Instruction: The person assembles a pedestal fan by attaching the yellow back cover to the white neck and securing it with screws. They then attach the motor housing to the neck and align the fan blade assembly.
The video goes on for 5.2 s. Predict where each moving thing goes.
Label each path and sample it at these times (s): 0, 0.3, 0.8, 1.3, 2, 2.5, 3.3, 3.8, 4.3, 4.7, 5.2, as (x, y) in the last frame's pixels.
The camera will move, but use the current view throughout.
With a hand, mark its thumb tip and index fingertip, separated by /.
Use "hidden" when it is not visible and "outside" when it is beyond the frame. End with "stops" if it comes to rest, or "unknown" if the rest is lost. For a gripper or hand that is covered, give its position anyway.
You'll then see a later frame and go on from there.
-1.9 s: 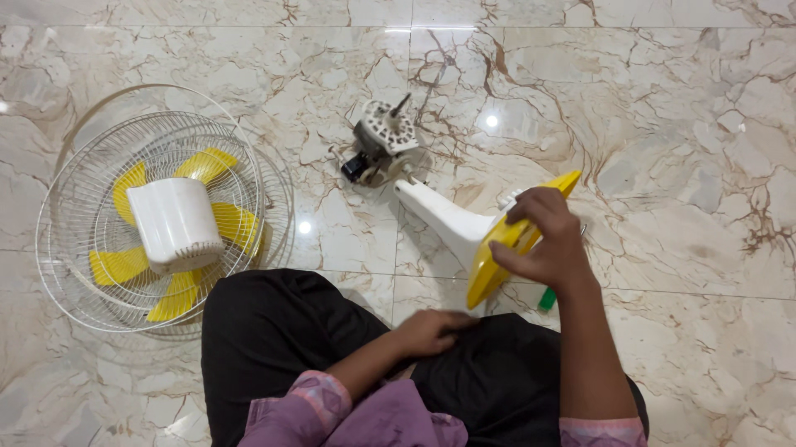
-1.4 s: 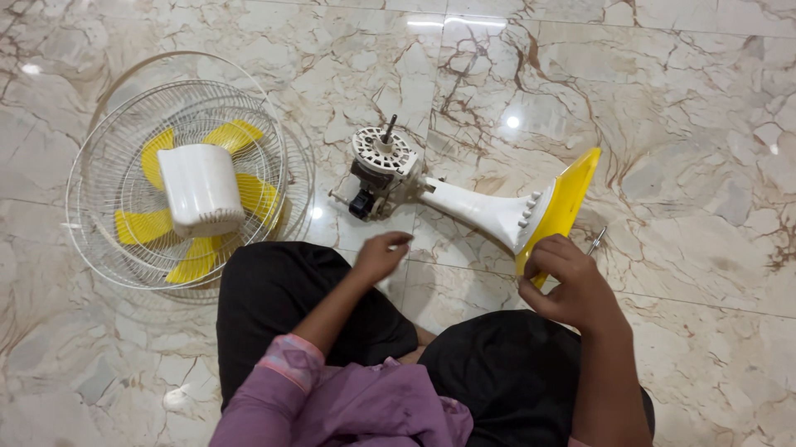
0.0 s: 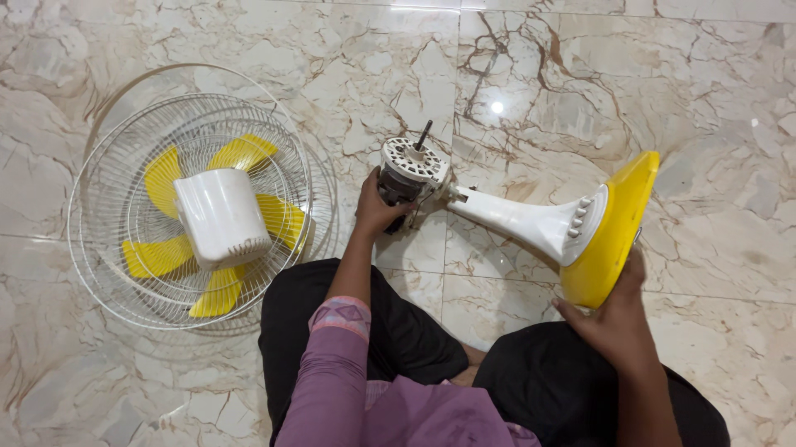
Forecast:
white and yellow fan stand with motor: (517, 221) (523, 223) (527, 228) (557, 270) (573, 284) (577, 279) (592, 277) (596, 264) (595, 258) (597, 239) (552, 243)
left hand: (413, 207)/(376, 165) (409, 210)/(383, 172) (415, 201)/(388, 179) (436, 241)/(397, 227) (452, 257)/(410, 256) (456, 253)/(415, 245) (459, 260)/(421, 249) (452, 255)/(419, 243) (476, 263)/(463, 203) (597, 263)/(631, 191) (602, 235)/(621, 161)
right hand: (558, 299)/(628, 239) (565, 303)/(573, 295) (607, 276)/(626, 285) (672, 245)/(694, 245) (455, 324)/(440, 308) (457, 314)/(443, 295) (515, 293)/(504, 250) (508, 278)/(515, 260) (481, 265)/(520, 237) (505, 255)/(529, 225) (503, 255)/(536, 218)

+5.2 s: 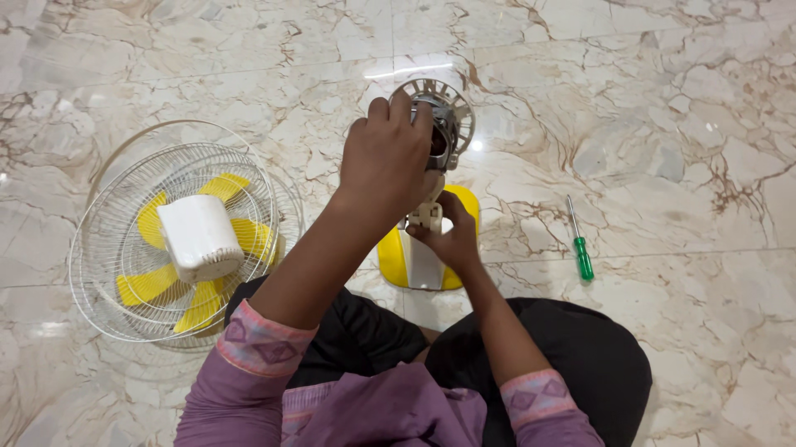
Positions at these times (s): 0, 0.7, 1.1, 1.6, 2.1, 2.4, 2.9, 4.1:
white and yellow fan stand with motor: (432, 205) (407, 180) (413, 187) (404, 178) (404, 178) (404, 178) (404, 178) (397, 184)
white plastic motor cover: (200, 237) (200, 237) (200, 237) (202, 218) (309, 242) (391, 260) (470, 247) (462, 237)
left hand: (431, 172)/(419, 116) (193, 275)/(175, 263) (187, 305)/(168, 302) (206, 230)/(191, 244) (297, 270)/(282, 245) (382, 286)/(350, 253) (394, 219)/(347, 178) (367, 121)/(364, 107)
right hand: (411, 230)/(431, 197) (409, 211)/(434, 170) (415, 232)/(446, 199) (388, 287)/(415, 255) (331, 316)/(349, 263) (388, 323)/(395, 278) (449, 297)/(518, 251) (448, 284)/(505, 235)

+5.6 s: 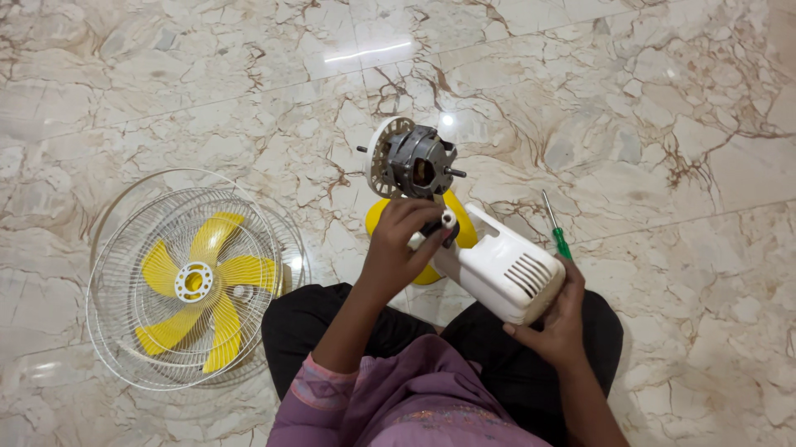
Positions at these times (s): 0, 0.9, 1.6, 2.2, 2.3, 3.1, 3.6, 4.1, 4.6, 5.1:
white and yellow fan stand with motor: (417, 199) (420, 191) (421, 193) (420, 201) (418, 201) (415, 201) (424, 209) (421, 225) (411, 225) (403, 227)
white plastic motor cover: (504, 268) (530, 261) (530, 263) (527, 239) (522, 228) (517, 207) (504, 191) (493, 195) (485, 196) (463, 202)
left hand: (445, 232)/(441, 213) (479, 221)/(472, 202) (470, 240)/(460, 201) (472, 251)/(458, 209) (464, 243)/(454, 205) (462, 236)/(445, 206) (422, 209)/(398, 176) (407, 165)/(381, 128) (384, 169)/(382, 138) (377, 167)/(380, 140)
right hand: (504, 327)/(558, 257) (520, 334)/(597, 279) (579, 303)/(585, 274) (520, 296)/(566, 282) (521, 284)/(582, 253) (520, 256)/(574, 199) (511, 242)/(573, 181) (499, 243)/(569, 190) (493, 242)/(564, 179) (465, 258)/(540, 189)

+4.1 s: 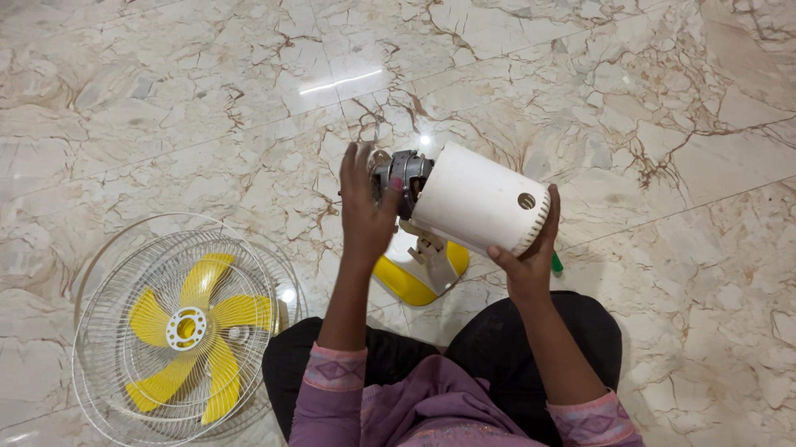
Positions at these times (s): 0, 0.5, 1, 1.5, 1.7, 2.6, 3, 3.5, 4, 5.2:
white and yellow fan stand with motor: (414, 236) (404, 237) (397, 240) (390, 246) (385, 249) (405, 236) stops
white plastic motor cover: (480, 201) (473, 203) (452, 210) (435, 215) (428, 220) (473, 207) (481, 208) (479, 203) (480, 204) (483, 208)
left hand: (396, 179)/(368, 146) (374, 185)/(369, 155) (366, 184)/(367, 157) (359, 183)/(371, 160) (354, 180)/(369, 159) (366, 231)/(367, 226) (428, 253)/(434, 266) (431, 252)/(432, 262) (435, 260)/(414, 241) (430, 259)/(423, 256)
right hand: (491, 247)/(551, 191) (485, 246)/(545, 181) (460, 264)/(524, 192) (436, 267)/(503, 207) (424, 273)/(498, 218) (476, 253)/(541, 195) (484, 255)/(551, 200) (483, 251)/(551, 195) (485, 254)/(552, 199) (487, 258)/(554, 201)

